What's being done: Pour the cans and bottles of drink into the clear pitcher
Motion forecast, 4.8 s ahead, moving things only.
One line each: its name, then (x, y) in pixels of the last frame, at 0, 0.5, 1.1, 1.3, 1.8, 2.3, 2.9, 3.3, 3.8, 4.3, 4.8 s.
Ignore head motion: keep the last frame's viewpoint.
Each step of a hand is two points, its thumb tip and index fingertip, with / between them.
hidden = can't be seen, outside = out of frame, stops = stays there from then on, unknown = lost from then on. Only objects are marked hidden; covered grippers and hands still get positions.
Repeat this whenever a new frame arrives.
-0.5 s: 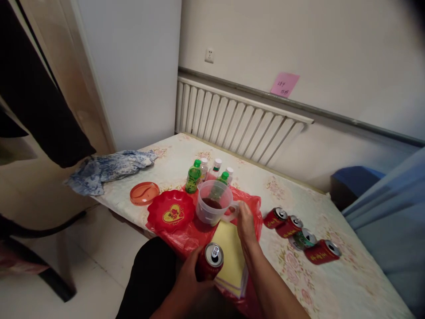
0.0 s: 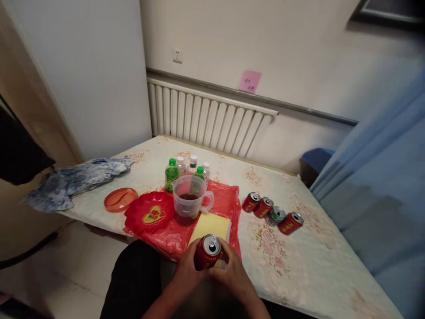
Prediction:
red drink can: (208, 253) (251, 257) (309, 242) (311, 236) (307, 233) stops
left hand: (211, 269)/(206, 240) (235, 267)/(232, 239) (218, 233)/(215, 224) stops
right hand: (210, 272)/(212, 238) (250, 266)/(253, 242) (305, 241)/(314, 237) (306, 235)/(315, 232) (299, 236)/(307, 233) stops

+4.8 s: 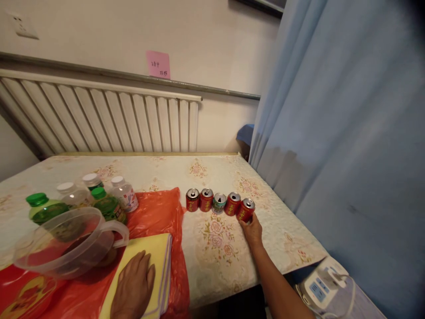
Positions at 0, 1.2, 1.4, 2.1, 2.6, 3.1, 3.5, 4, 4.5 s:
right hand: (241, 219)/(246, 212) (241, 220)/(246, 213) (242, 220)/(247, 213) (242, 219)/(247, 213) (243, 221)/(247, 213) (242, 221)/(248, 213) (244, 233)/(250, 226) (206, 235)/(212, 230) (102, 203)/(84, 188)

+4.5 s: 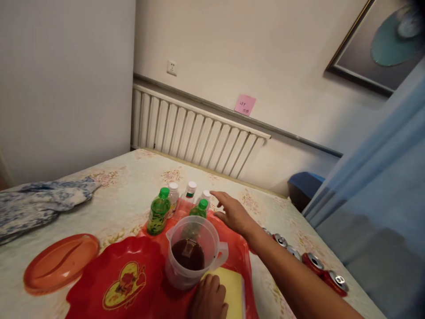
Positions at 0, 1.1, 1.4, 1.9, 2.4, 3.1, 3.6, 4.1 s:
green plastic bottle: (199, 212) (269, 276) (267, 312) outside outside outside outside outside
green bottle cap: (203, 204) (303, 254) (326, 300) outside outside outside outside outside
left hand: (222, 304)/(224, 298) outside/(235, 296) outside/(248, 297) outside outside outside outside outside
right hand: (216, 213)/(209, 195) (297, 258)/(291, 252) (318, 305)/(308, 288) outside outside outside outside/(241, 314) (243, 299)/(240, 287)

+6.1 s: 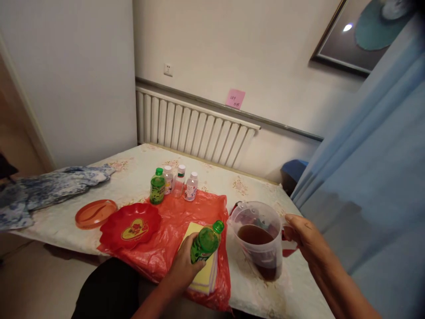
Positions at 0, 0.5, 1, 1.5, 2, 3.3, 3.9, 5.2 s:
clear plastic pitcher: (259, 239) (244, 228) (236, 228) (233, 228) (231, 231) (224, 229) stops
green plastic bottle: (206, 243) (151, 224) (145, 230) (178, 233) (186, 240) (185, 242) stops
left hand: (200, 262)/(200, 234) (156, 230)/(151, 216) (151, 233)/(141, 225) (175, 249)/(172, 226) (179, 256)/(178, 232) (176, 259)/(178, 233) stops
right hand: (284, 216)/(287, 233) (272, 205)/(275, 221) (263, 204)/(268, 220) (260, 202)/(265, 220) (254, 204)/(267, 218) (241, 200)/(254, 213) (239, 201)/(257, 210) (237, 201)/(253, 210)

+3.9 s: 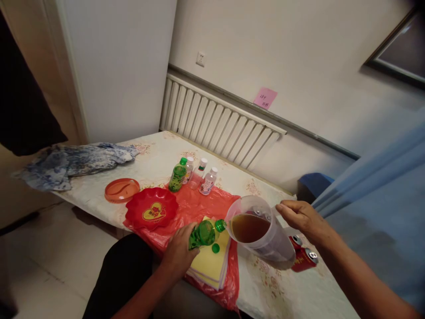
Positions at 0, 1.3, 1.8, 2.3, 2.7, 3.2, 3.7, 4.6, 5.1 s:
clear plastic pitcher: (259, 231) (257, 230) (256, 231) (256, 230) (255, 231) (255, 231) (253, 231) (220, 191) (200, 189)
green plastic bottle: (203, 234) (202, 234) (202, 235) (202, 235) (201, 235) (201, 236) (201, 236) (195, 245) (193, 248)
left hand: (194, 248)/(198, 224) (193, 248)/(195, 225) (192, 249)/(194, 225) (192, 250)/(194, 225) (191, 250)/(194, 225) (191, 251)/(195, 225) (191, 250)/(195, 226) (187, 265)/(191, 234) (196, 262)/(196, 236)
right hand: (274, 206)/(292, 220) (270, 206)/(287, 218) (270, 205)/(287, 219) (269, 206)/(286, 218) (269, 206)/(286, 217) (268, 207)/(285, 218) (267, 206)/(282, 219) (245, 186)/(246, 196) (222, 189)/(221, 197)

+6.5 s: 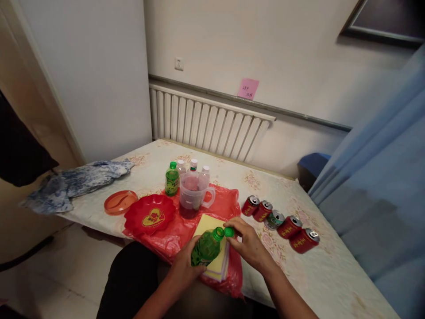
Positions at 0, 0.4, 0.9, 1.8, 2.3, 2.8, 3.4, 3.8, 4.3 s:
green plastic bottle: (207, 247) (216, 248) (221, 252) (223, 256) (223, 255) (233, 251) (245, 246) (257, 248) (291, 234)
green bottle cap: (229, 232) (241, 233) (243, 241) (244, 244) (244, 242) (246, 240) (259, 228) (273, 232) (310, 222)
left hand: (200, 268)/(204, 235) (208, 270)/(211, 236) (212, 274)/(218, 240) (214, 277)/(220, 246) (215, 276)/(220, 243) unknown
right hand: (231, 238)/(223, 230) (242, 242)/(238, 232) (243, 244)/(234, 238) (240, 245)/(238, 243) (243, 245)/(240, 240) (243, 244)/(244, 237) (244, 263)/(243, 245) (257, 260)/(258, 243) (289, 238)/(292, 231)

